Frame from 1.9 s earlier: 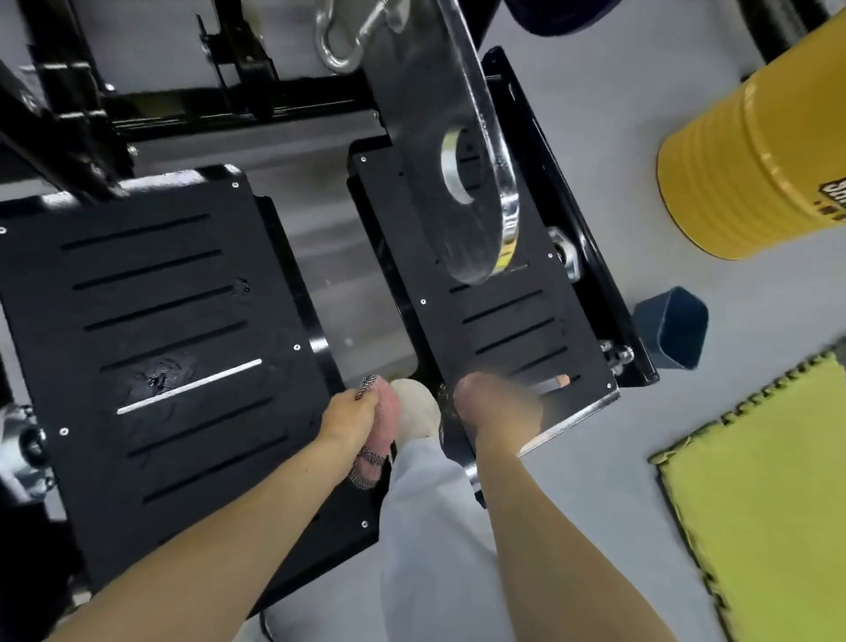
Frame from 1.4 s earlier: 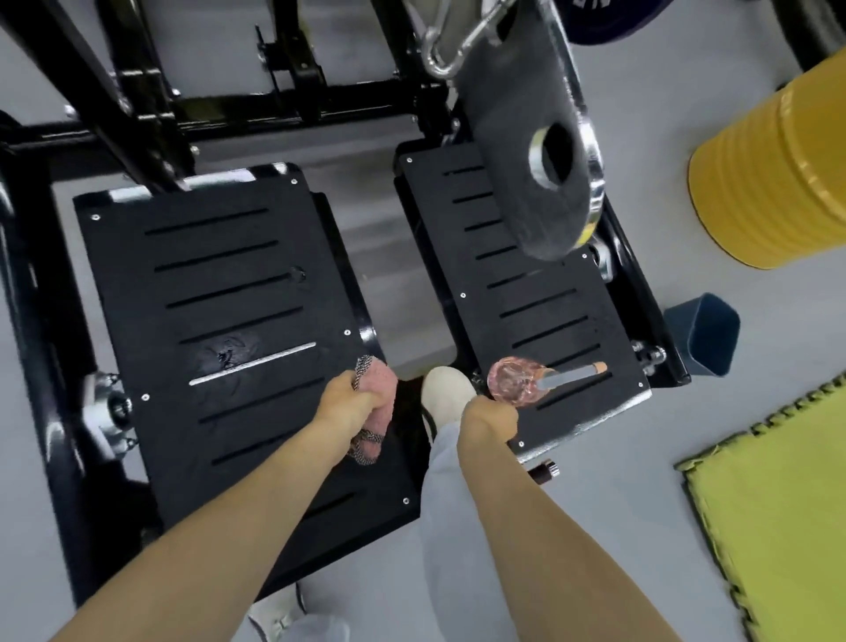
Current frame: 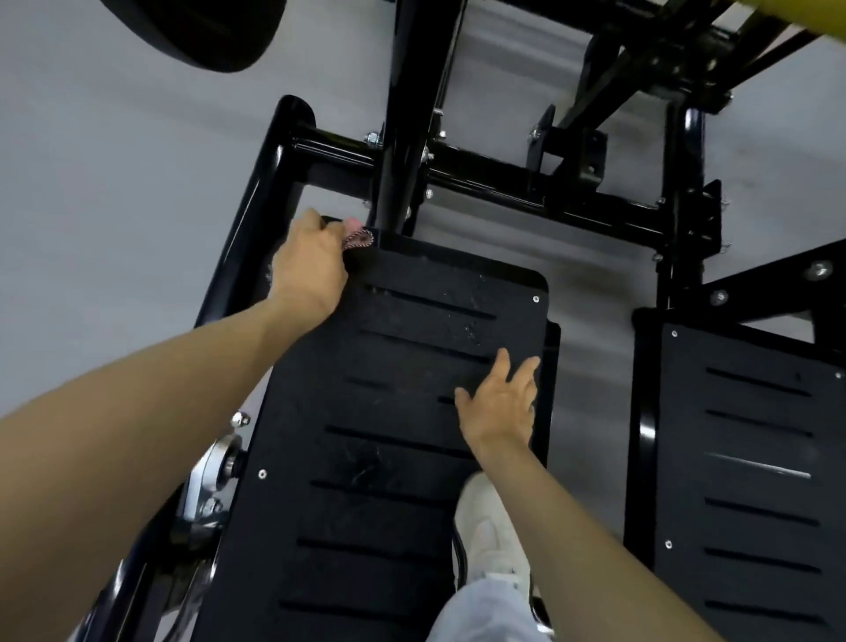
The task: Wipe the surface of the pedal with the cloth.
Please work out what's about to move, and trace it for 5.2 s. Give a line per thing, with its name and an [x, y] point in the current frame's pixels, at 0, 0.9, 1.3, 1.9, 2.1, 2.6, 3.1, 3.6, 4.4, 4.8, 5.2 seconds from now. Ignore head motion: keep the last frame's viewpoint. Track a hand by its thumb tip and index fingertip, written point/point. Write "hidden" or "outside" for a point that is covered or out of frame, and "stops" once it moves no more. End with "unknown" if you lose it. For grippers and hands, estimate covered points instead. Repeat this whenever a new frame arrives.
pink cleaning cloth: [346, 237] [406, 287] [461, 298] [477, 285] [513, 343] [534, 325] [495, 301] [503, 333] [421, 318] [381, 313] [356, 322]
left hand: [330, 250]/[335, 225] [379, 304]/[422, 262] [437, 304]/[489, 277] [454, 309]/[496, 267] [491, 349]/[538, 339] [510, 331]/[564, 309] [475, 320]/[515, 280] [484, 350]/[524, 317] [396, 339]/[435, 297] [346, 335]/[394, 295] [319, 349]/[365, 306]
right hand: [462, 388]/[509, 345] [464, 412]/[536, 379] [462, 411]/[535, 378] [460, 410]/[535, 378] [460, 409]/[537, 378] [458, 409]/[537, 378] [463, 408]/[544, 383] [485, 402]/[527, 397] [453, 416]/[498, 388] [415, 418]/[464, 388] [387, 425]/[457, 378]

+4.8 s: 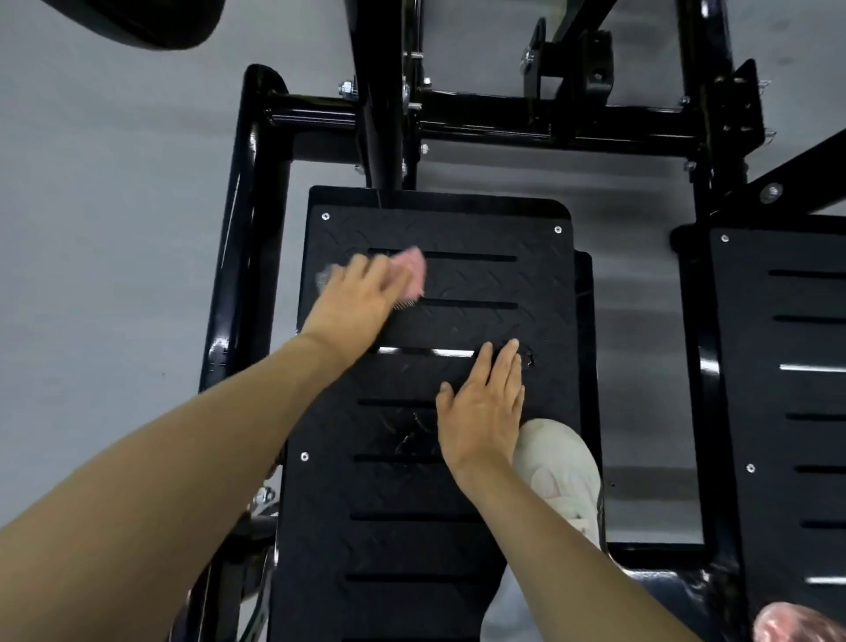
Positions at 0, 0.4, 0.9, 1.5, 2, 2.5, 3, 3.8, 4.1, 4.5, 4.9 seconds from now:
pink cleaning cloth: [394, 275] [370, 290] [334, 256] [330, 298] [370, 325] [453, 358] [495, 336] [564, 342] [524, 354] [423, 417] [404, 561]
left hand: [362, 305]/[404, 254] [338, 324]/[376, 271] [299, 287]/[340, 235] [316, 350]/[328, 289] [352, 369]/[378, 311] [431, 374]/[478, 335] [465, 342]/[512, 307] [530, 340]/[592, 319] [522, 382]/[567, 351] [381, 425]/[430, 390] [389, 511]/[414, 512]
right hand: [449, 377]/[495, 338] [421, 390]/[486, 328] [411, 401]/[459, 324] [404, 407]/[453, 332] [431, 400]/[475, 345] [456, 409]/[502, 354] [529, 401]/[568, 365] [602, 411]/[606, 391] [579, 378]/[578, 364] [532, 437]/[534, 402] [461, 554]/[455, 552]

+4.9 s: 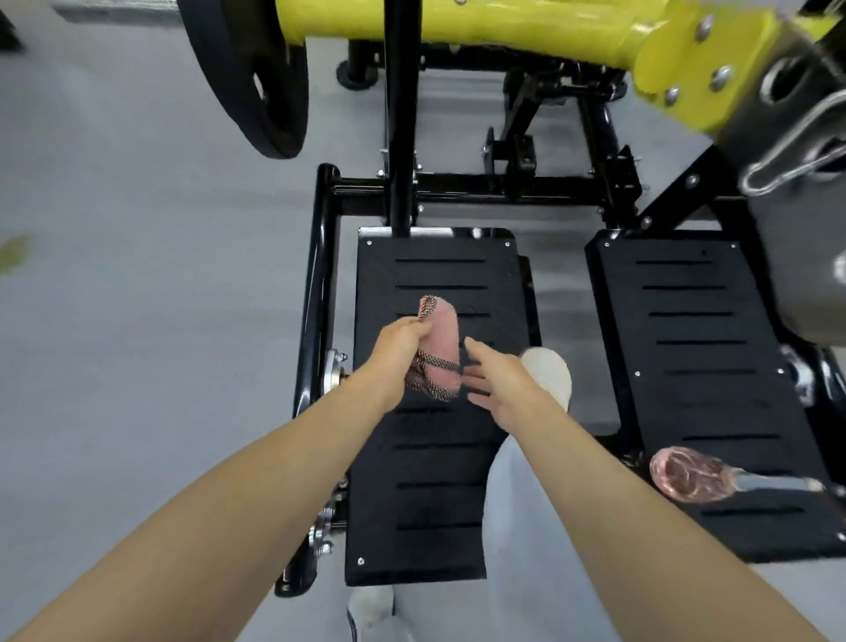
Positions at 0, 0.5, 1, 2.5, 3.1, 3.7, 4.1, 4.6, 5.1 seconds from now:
pink cleaning cloth: [438, 348] [421, 399] [501, 398] [451, 362] [446, 365] [434, 347] [496, 375] [527, 382] [540, 378]
left hand: [430, 327]/[440, 326] [403, 365]/[413, 369] [491, 380]/[492, 375] [436, 380]/[452, 348] [423, 380]/[452, 348] [406, 365]/[438, 331] [477, 387]/[508, 359] [503, 384]/[537, 366] [515, 376]/[552, 364]
right hand: [461, 345]/[459, 358] [438, 393]/[448, 378] [499, 405]/[494, 406] [485, 393]/[523, 358] [477, 396]/[522, 358] [475, 408]/[523, 357] [482, 412]/[533, 366] [496, 431]/[564, 413] [497, 431]/[563, 414]

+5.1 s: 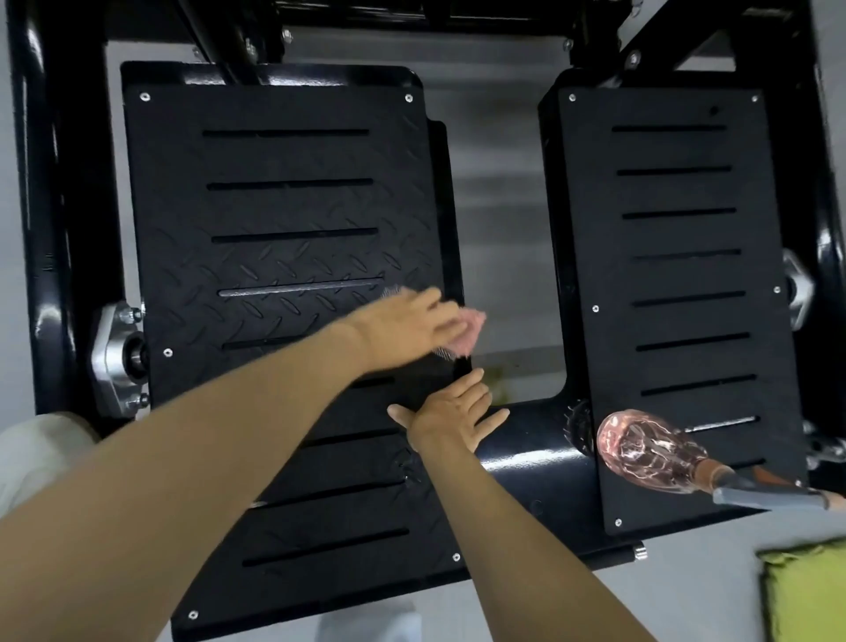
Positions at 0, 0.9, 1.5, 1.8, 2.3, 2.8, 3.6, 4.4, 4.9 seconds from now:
pink cleaning cloth: [453, 330] [445, 356] [408, 344] [435, 358] [413, 351] [339, 352] [230, 369] [223, 389] [241, 403]
left hand: [417, 328]/[473, 308] [415, 381]/[461, 342] [375, 360]/[429, 325] [414, 383]/[451, 340] [394, 392]/[418, 340] [323, 394]/[334, 340] [208, 412]/[216, 348] [208, 444]/[218, 378] [241, 462]/[232, 397]
right hand: [393, 406]/[487, 374] [393, 412]/[488, 375] [391, 407]/[487, 375] [407, 425]/[487, 374] [412, 413]/[481, 361] [383, 406]/[435, 360] [334, 459]/[393, 369] [333, 458]/[400, 375] [386, 463]/[439, 408]

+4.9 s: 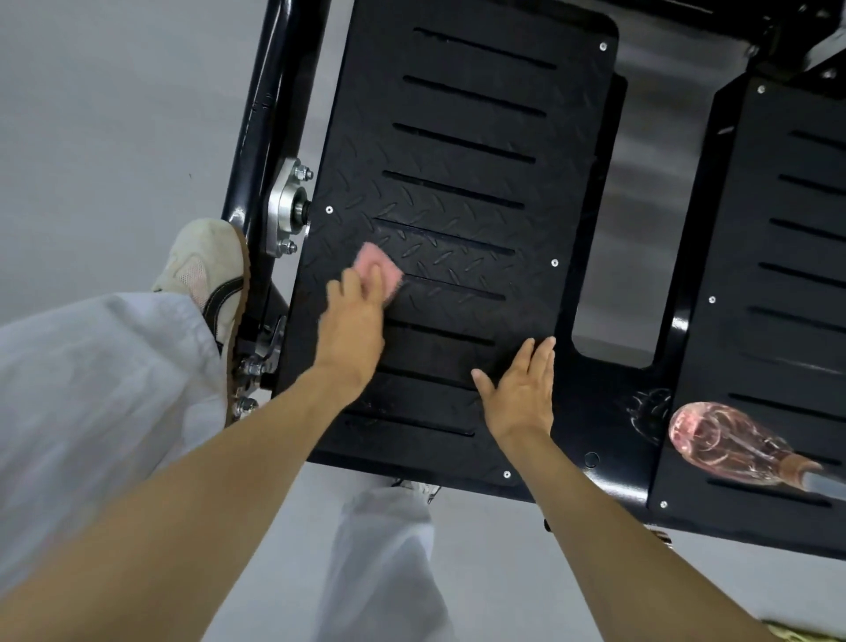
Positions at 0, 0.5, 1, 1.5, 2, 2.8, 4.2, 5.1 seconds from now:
pink cleaning cloth: [375, 271] [418, 295] [491, 332] [541, 336] [537, 373] [517, 400] [382, 309] [325, 349]
left hand: [359, 321]/[370, 264] [390, 337]/[426, 289] [463, 348]/[516, 320] [503, 329]/[559, 329] [510, 371]/[562, 370] [493, 415]/[544, 387] [368, 358]/[377, 298] [301, 390]/[318, 333]
right hand: [478, 366]/[538, 337] [499, 390]/[536, 339] [515, 391]/[556, 347] [528, 384]/[556, 345] [552, 396]/[604, 365] [493, 445]/[583, 381] [459, 429]/[537, 371] [448, 439]/[511, 375]

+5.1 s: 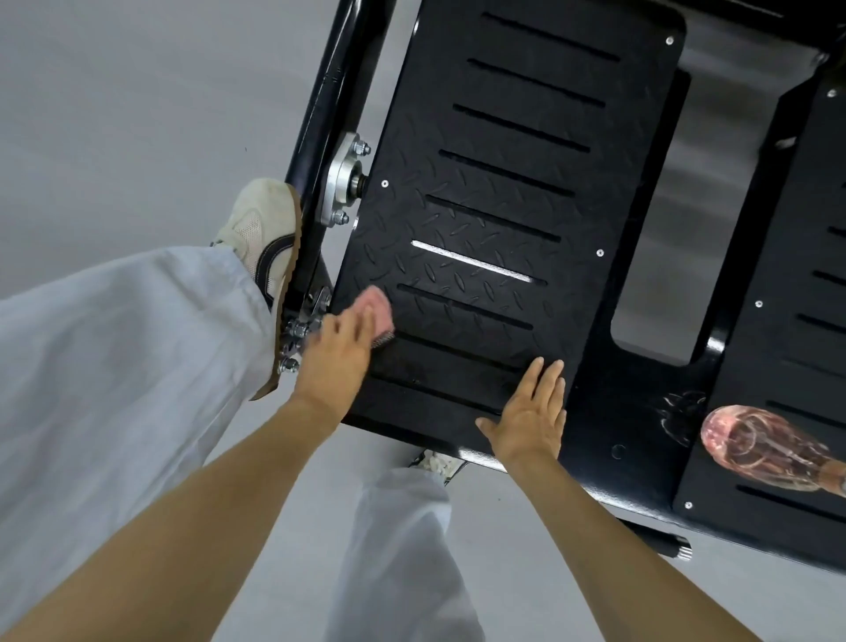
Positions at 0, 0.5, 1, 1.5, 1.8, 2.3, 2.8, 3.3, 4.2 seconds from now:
pink cleaning cloth: [369, 316] [431, 382] [460, 380] [516, 421] [538, 351] [567, 352] [514, 430] [457, 415] [360, 388]
left hand: [343, 353]/[364, 300] [396, 403]/[438, 360] [425, 398]/[471, 359] [487, 426]/[542, 414] [503, 375]/[563, 339] [536, 375]/[587, 340] [462, 458]/[507, 425] [425, 442]/[461, 393] [349, 442]/[349, 387]
right hand: [479, 415]/[546, 359] [494, 447]/[559, 393] [501, 451]/[548, 402] [532, 463]/[570, 413] [551, 470]/[593, 428] [560, 478]/[607, 439] [553, 483]/[593, 434] [517, 489]/[540, 428] [489, 474]/[532, 425]

